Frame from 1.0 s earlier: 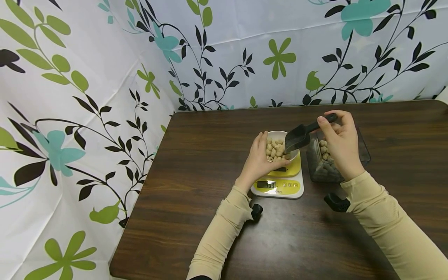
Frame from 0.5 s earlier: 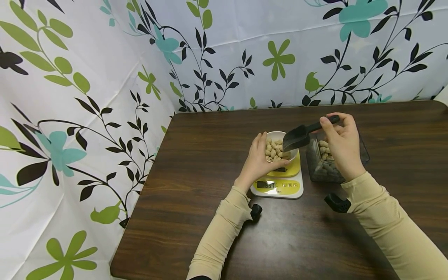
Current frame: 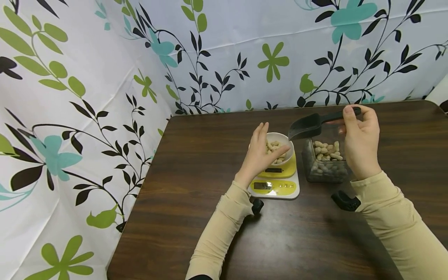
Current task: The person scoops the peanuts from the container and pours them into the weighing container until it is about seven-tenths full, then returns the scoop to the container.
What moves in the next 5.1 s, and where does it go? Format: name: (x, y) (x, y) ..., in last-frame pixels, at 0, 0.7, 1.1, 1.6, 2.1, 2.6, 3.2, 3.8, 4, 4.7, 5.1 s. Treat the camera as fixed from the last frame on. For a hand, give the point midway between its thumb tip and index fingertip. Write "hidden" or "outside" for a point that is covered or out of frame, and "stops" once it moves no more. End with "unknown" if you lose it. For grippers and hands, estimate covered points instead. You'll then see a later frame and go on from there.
black plastic scoop: (316, 124) (358, 126) (347, 138) (336, 140) (334, 144) (334, 143) (333, 144) (333, 144) (333, 144) (341, 144) (347, 143)
left hand: (274, 134) (314, 137) (318, 144) (318, 145) unknown
right hand: (342, 108) (380, 108) (352, 122) (336, 130) (337, 136) (339, 133) (340, 134) (343, 130) (345, 130) (361, 131) (370, 132)

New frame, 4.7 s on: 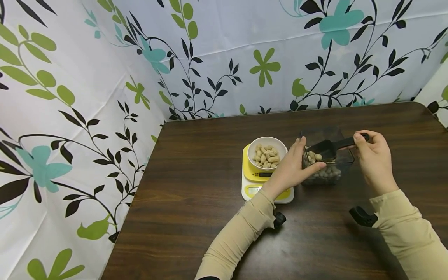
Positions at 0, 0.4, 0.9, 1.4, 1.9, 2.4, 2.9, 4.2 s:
black plastic scoop: (332, 148) (338, 146) (343, 147) (345, 142) (322, 130) (297, 132) (294, 135) (338, 137)
scoopful of peanuts: (314, 157) (315, 153) (320, 151) (322, 146) (300, 137) (281, 140) hidden hidden
left hand: (310, 149) (310, 149) (310, 148) (308, 147) (280, 139) (262, 150) (262, 152) (310, 147)
right hand: (351, 135) (360, 136) (365, 137) (365, 132) (343, 118) (314, 118) (309, 120) (366, 122)

